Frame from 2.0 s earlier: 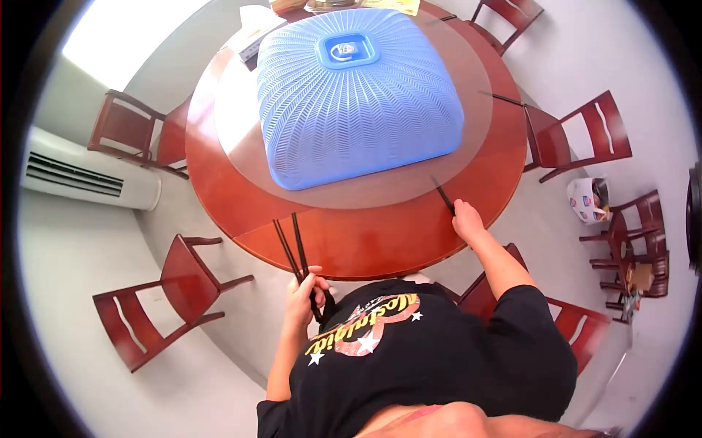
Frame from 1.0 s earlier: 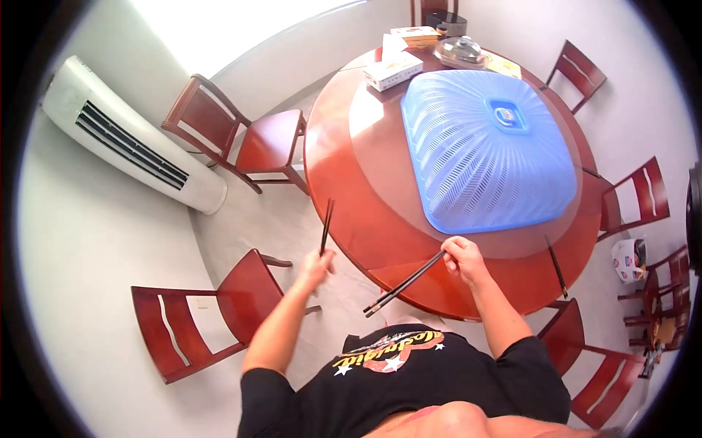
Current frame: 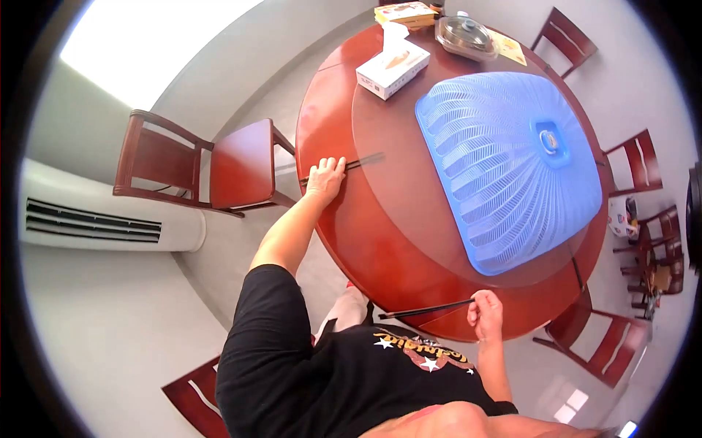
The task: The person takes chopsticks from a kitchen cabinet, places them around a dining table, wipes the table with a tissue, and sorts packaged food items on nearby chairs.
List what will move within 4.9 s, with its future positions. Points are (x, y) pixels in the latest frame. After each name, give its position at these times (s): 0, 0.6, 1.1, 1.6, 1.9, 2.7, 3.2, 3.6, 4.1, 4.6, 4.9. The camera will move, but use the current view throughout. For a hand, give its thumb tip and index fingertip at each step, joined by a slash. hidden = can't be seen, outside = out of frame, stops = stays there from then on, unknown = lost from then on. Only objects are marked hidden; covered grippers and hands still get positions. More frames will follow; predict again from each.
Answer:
pair of black chopsticks: (430, 309) (454, 335) (422, 326) (441, 323) (436, 308) (441, 297) stops
white tissue: (394, 37) (394, 37) (394, 37) (394, 37) (394, 37) (394, 37) (395, 31) (402, 18) (358, 182) (404, 293) (359, 230)
left hand: (341, 175)/(342, 160) (363, 207)/(362, 199) (431, 327)/(428, 333) (434, 331)/(431, 336) (422, 334)/(418, 338) (364, 211)/(363, 214) (397, 41)/(383, 38) outside/(393, 2) (344, 208)/(355, 198) (378, 341)/(404, 311) (357, 278)/(363, 241)
right hand: (480, 295)/(476, 298) (500, 321)/(496, 327) (456, 333)/(452, 335) (432, 351)/(426, 354) (427, 337)/(420, 338) (426, 333)/(422, 330) (422, 357)/(421, 356) (395, 344)/(399, 344) (399, 344)/(403, 342) (395, 382)/(399, 379) (392, 382)/(397, 377)

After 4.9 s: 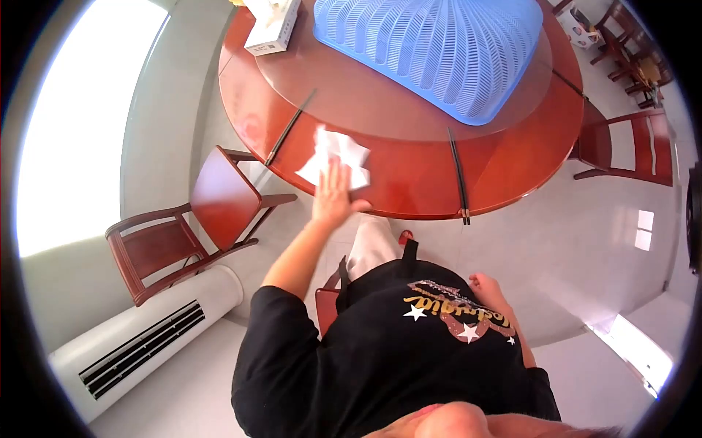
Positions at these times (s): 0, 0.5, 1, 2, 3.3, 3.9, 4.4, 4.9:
white tissue: (336, 161) (400, 147) (385, 188) (523, 158) (331, 156) (324, 159) (339, 128) (212, 75)
left hand: (367, 206)/(347, 169) (413, 198)/(408, 158) (378, 236)/(376, 204) (381, 238)/(383, 220) (270, 155)/(264, 145) (272, 148)/(268, 141) (271, 155)/(268, 147) (270, 157)/(263, 150)
right hand: (470, 286)/(472, 278) (467, 276)/(469, 270) (458, 280)/(460, 274) (508, 159)/(508, 156) (341, 197)/(338, 184) (347, 196)/(343, 183) (372, 131)/(373, 130) (248, 75)/(250, 73)

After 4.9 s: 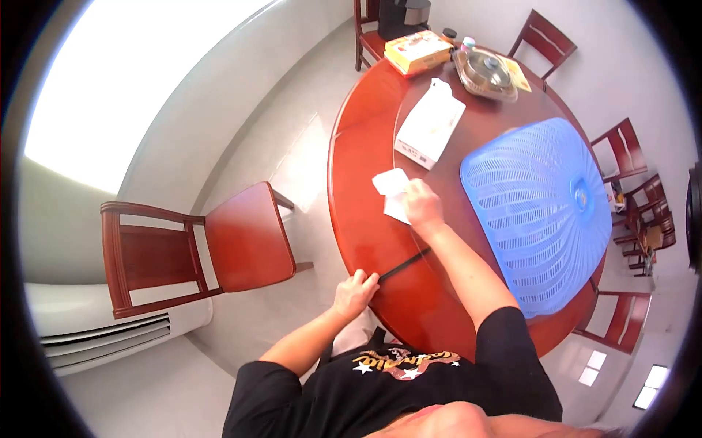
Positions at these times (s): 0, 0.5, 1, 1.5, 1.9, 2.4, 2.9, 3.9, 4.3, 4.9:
pair of black chopsticks: (401, 266) (392, 267) (393, 267) (391, 276) (405, 272) (421, 295) (421, 295) hidden hidden hidden
white tissue: (395, 193) (351, 140) (369, 99) (356, 237) (477, 367) (448, 437) outside (550, 430) (564, 426) (585, 418)
left hand: (376, 288)/(374, 279) (368, 287)/(367, 279) (371, 285)/(372, 275) (369, 286)/(372, 277) (373, 287)/(371, 281) (469, 355)/(474, 347) outside/(504, 432) (553, 424)/(551, 422) (575, 420)/(572, 419) (587, 413)/(584, 413)
right hand: (404, 196)/(406, 192) (352, 152)/(348, 151) (359, 103)/(360, 103) (356, 232)/(353, 230) (482, 370)/(480, 367) outside outside (552, 434)/(550, 433) (559, 434)/(557, 433) (589, 420)/(589, 415)

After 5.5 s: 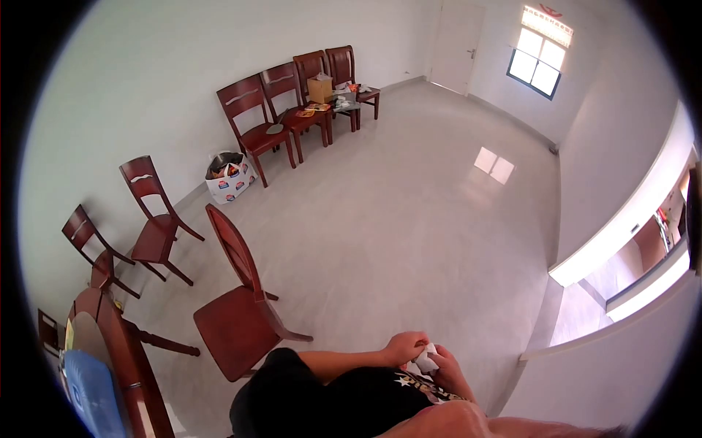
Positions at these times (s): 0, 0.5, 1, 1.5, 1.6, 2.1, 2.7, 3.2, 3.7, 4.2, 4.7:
white tissue: (424, 359) (461, 223) (490, 149) (397, 92) (379, 84) (353, 79) (357, 79) (317, 82) (321, 71) (274, 64) (223, 90)
left hand: (425, 347)/(425, 344) (411, 275)/(407, 275) (397, 262)/(393, 263) (374, 217)/(371, 218) (365, 203)/(363, 205) (352, 188)/(352, 190) (359, 176)/(358, 179) (331, 179)/(331, 182) (304, 175)/(304, 179) (267, 166)/(268, 170) (222, 155)/(224, 158)
right hand: (431, 353)/(424, 348) (469, 226)/(463, 215) (506, 141)/(500, 150) (406, 85)/(404, 90) (384, 78)/(386, 81) (360, 72)/(358, 72) (374, 67)/(371, 72) (333, 79)/(327, 79) (327, 67)/(320, 70) (282, 59)/(280, 62) (224, 89)/(223, 89)

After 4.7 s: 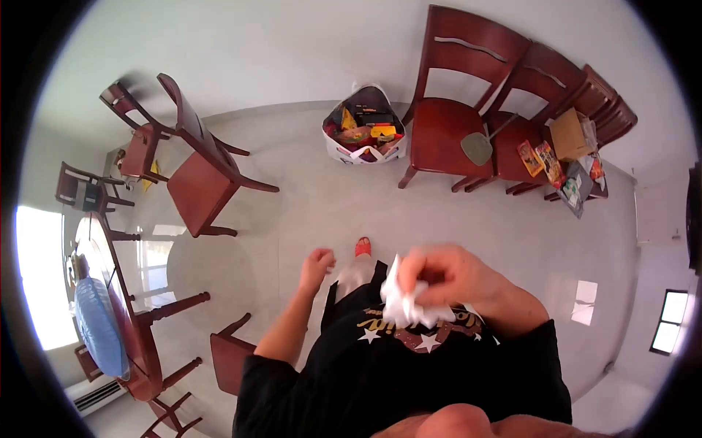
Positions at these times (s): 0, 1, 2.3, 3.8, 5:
white tissue: (408, 301) (371, 114) (337, 99) (342, 87) (333, 103)
left hand: (330, 254)/(332, 252) (372, 108)/(374, 112) (338, 105)/(342, 105) (347, 86)/(348, 91) (335, 100)/(339, 100)
right hand: (416, 305)/(411, 292) (374, 111)/(371, 107) (343, 95)/(341, 91) (345, 87)/(347, 85) (337, 103)/(336, 103)

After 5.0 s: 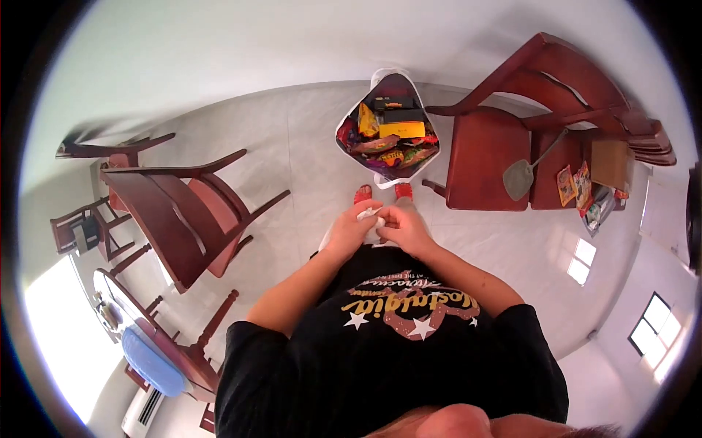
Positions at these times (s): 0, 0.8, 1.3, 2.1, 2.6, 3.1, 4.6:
left hand: (375, 219)/(379, 209) (372, 236)/(370, 234) (374, 237)/(371, 236) (373, 237)/(370, 236) (374, 235)/(372, 235) (376, 233)/(374, 232) (375, 231)/(374, 229)
right hand: (379, 230)/(376, 221) (375, 144)/(374, 138) (378, 156)/(377, 148) (383, 260)/(384, 261) (383, 276)/(385, 279) (385, 261)/(386, 262) (405, 225)/(405, 222)

